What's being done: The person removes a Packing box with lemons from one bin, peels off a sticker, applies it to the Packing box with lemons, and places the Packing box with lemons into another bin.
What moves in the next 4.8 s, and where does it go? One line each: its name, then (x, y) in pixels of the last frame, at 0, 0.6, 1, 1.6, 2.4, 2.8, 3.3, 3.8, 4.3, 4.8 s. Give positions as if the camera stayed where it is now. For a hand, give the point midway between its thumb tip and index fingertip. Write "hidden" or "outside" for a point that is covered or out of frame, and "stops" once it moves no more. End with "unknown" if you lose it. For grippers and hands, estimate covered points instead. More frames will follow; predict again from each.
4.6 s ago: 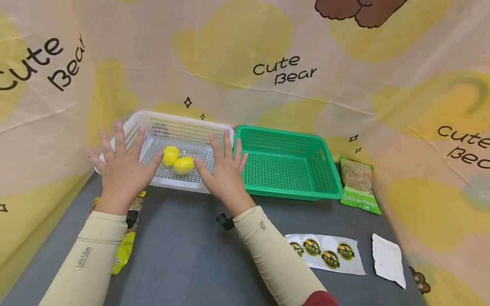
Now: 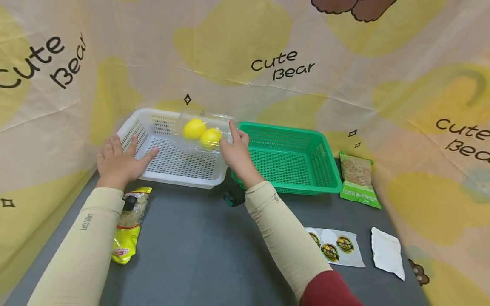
clear plastic box with two lemons: (203, 133) (241, 174) (242, 204) (235, 218) stops
right hand: (224, 129) (265, 174) (266, 203) (256, 216) (250, 218) (250, 218) (249, 217) (280, 213) (325, 240) (324, 243)

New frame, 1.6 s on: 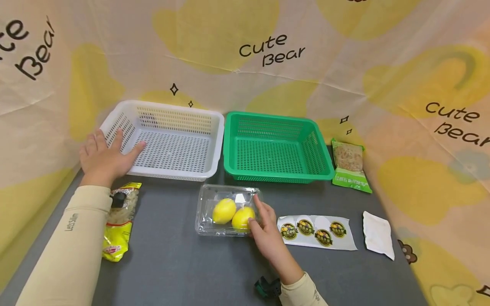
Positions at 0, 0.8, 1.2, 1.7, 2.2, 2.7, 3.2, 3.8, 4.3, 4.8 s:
right hand: (249, 208) (243, 210) (243, 211) (242, 209) (273, 204) (318, 228) (317, 231) (312, 224) (308, 224) (306, 224)

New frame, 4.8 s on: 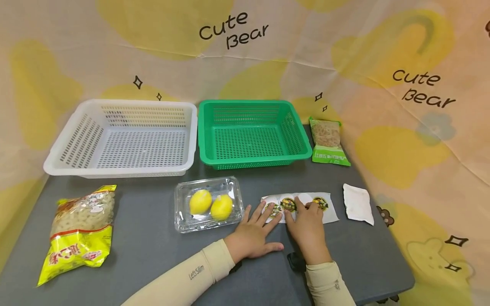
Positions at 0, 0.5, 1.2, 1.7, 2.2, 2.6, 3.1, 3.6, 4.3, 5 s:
round black and yellow sticker: (289, 205) (289, 205) (289, 205) (286, 204) (287, 205) (288, 206) (288, 208) (289, 210) (320, 198) (289, 192)
right hand: (289, 205) (289, 207) (288, 205) (291, 204) (293, 204) (295, 205) (294, 207) (293, 210) (322, 197) (293, 191)

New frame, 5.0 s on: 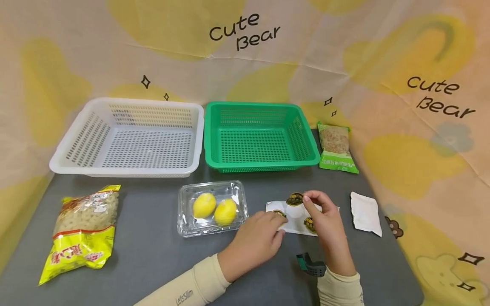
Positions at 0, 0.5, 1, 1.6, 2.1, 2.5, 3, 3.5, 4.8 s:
round black and yellow sticker: (296, 199) (254, 197) (226, 201) (215, 204) stops
left hand: (282, 225) (244, 200) (215, 199) (201, 201) (201, 203) (207, 203) (202, 198) (201, 195) (192, 194)
right hand: (300, 198) (258, 198) (231, 197) (220, 196) (218, 200) (217, 202) (216, 203) (218, 203) (222, 203)

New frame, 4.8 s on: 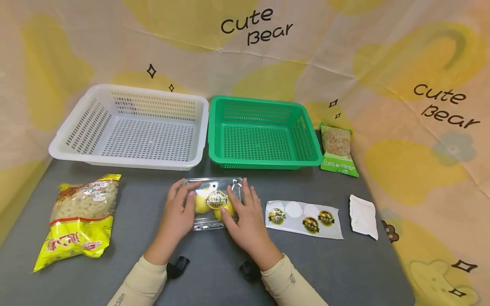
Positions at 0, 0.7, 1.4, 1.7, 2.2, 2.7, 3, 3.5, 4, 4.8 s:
clear plastic box with two lemons: (215, 203) (215, 203) (215, 203) (215, 203) (215, 202) (215, 201) (218, 204) (241, 183) (257, 130) (252, 137)
round black and yellow sticker: (217, 200) (217, 200) (217, 200) (217, 200) (215, 199) (216, 197) (219, 200) (242, 179) (260, 125) (255, 132)
left hand: (192, 189) (192, 188) (192, 188) (194, 188) (196, 189) (199, 191) (201, 193) (224, 168) (246, 114) (243, 124)
right hand: (222, 199) (240, 183) (305, 126) (304, 131) (303, 131) unknown

